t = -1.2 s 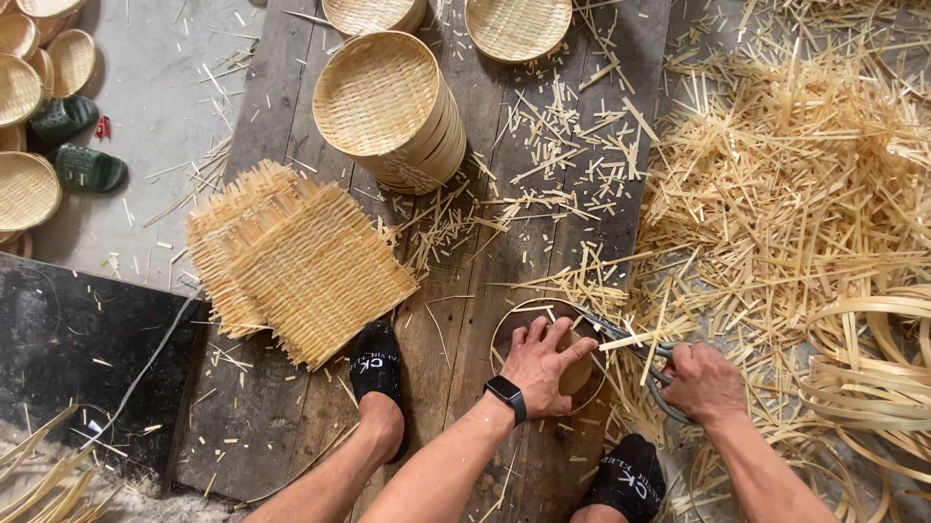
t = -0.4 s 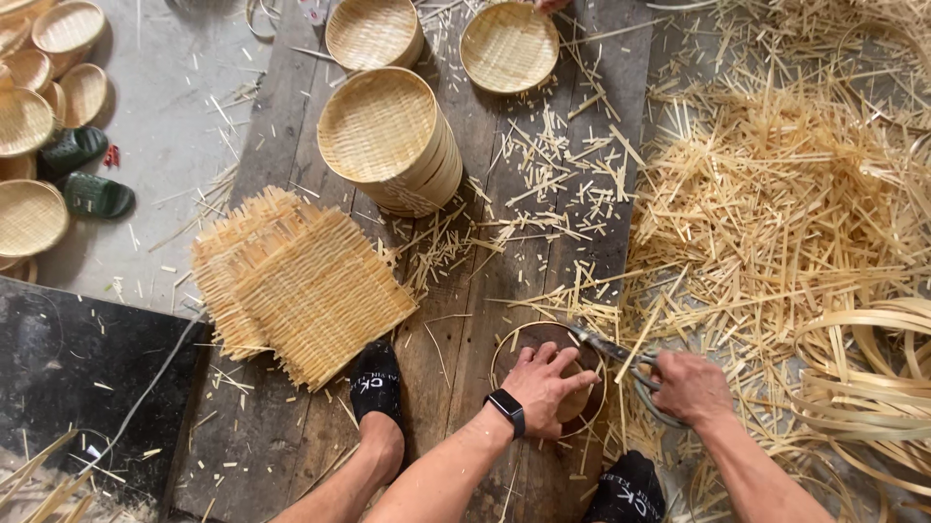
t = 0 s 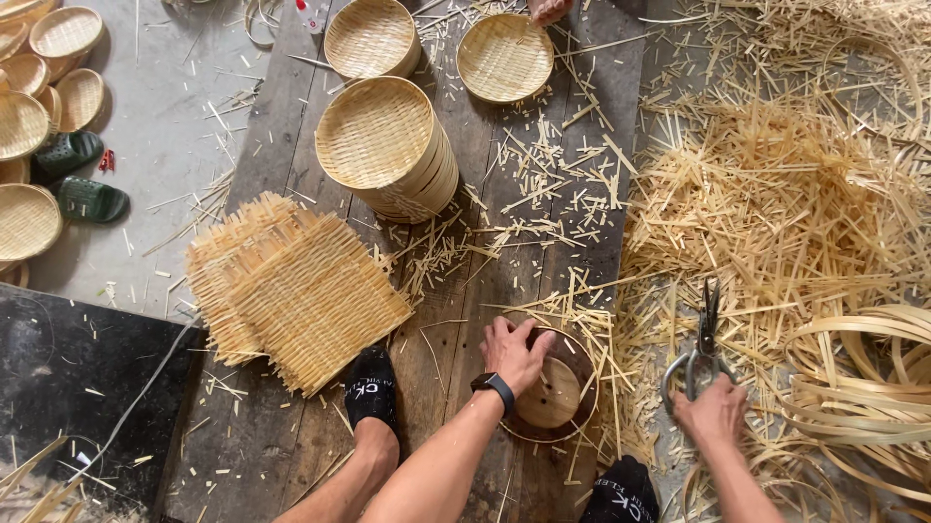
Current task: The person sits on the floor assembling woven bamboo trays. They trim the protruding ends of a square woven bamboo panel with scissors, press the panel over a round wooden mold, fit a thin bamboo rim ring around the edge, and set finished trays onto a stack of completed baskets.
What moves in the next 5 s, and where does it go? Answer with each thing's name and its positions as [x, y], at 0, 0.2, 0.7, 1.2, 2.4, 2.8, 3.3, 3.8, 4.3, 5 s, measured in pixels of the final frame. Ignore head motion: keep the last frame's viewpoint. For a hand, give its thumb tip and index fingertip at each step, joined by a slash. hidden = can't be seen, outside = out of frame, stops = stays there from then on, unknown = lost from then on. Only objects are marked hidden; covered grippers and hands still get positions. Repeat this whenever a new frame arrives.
round dark wooden mold: [548, 386] [553, 398] [556, 395] [552, 405] [592, 409] [594, 408] [677, 413] stops
round woven bamboo tray: hidden hidden hidden [559, 408] [595, 397] [537, 383] [516, 361] [472, 186] [369, 119] [370, 122]
left hand: [550, 335]/[533, 322] [568, 338]/[556, 336] [550, 333]/[542, 319] [505, 382]/[501, 382] [579, 409]/[564, 367] [515, 333]/[514, 328] [546, 408]/[552, 386] [445, 259]/[462, 246] [384, 168]/[400, 160] [403, 182]/[405, 149]
right hand: [669, 386]/[704, 378] [604, 396]/[607, 388] [620, 379]/[620, 378] [600, 418]/[599, 429] [570, 407]/[585, 389] [616, 424]/[611, 386] [650, 434]/[697, 388] [655, 434]/[697, 387] [657, 440]/[700, 389] [659, 428]/[711, 381]

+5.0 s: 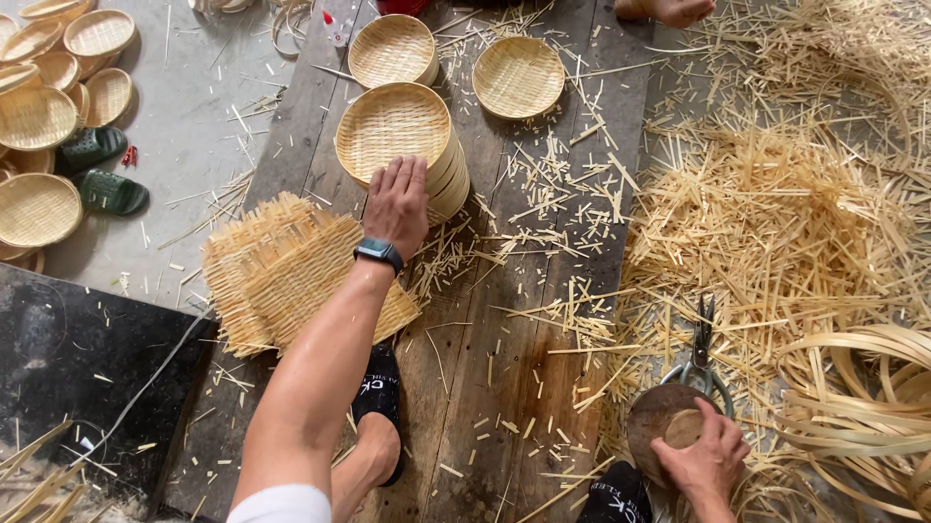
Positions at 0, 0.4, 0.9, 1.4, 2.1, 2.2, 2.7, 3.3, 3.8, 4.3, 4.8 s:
round dark wooden mold: [675, 426] [581, 402] [594, 382] [517, 387] hidden hidden hidden hidden hidden hidden hidden
square woven bamboo panel: [323, 288] [331, 290] [329, 291] [327, 304] [542, 382] [538, 388] [539, 382] [523, 387] [536, 395] stops
left hand: [418, 191]/[421, 161] [376, 339]/[339, 281] [360, 359]/[335, 296] [316, 316]/[314, 319] [509, 449]/[533, 419] [505, 463]/[528, 434] [481, 383]/[472, 370] [462, 389]/[431, 363] [465, 360]/[442, 338] [610, 437]/[608, 418] [638, 435]/[661, 426]
right hand: [653, 442]/[705, 399] [608, 383]/[590, 393] [657, 409]/[624, 403] [567, 413]/[568, 407] [596, 406]/[590, 396] [612, 407]/[598, 396] [581, 411]/[591, 402] [660, 454]/[680, 449] outside outside outside/[710, 504]

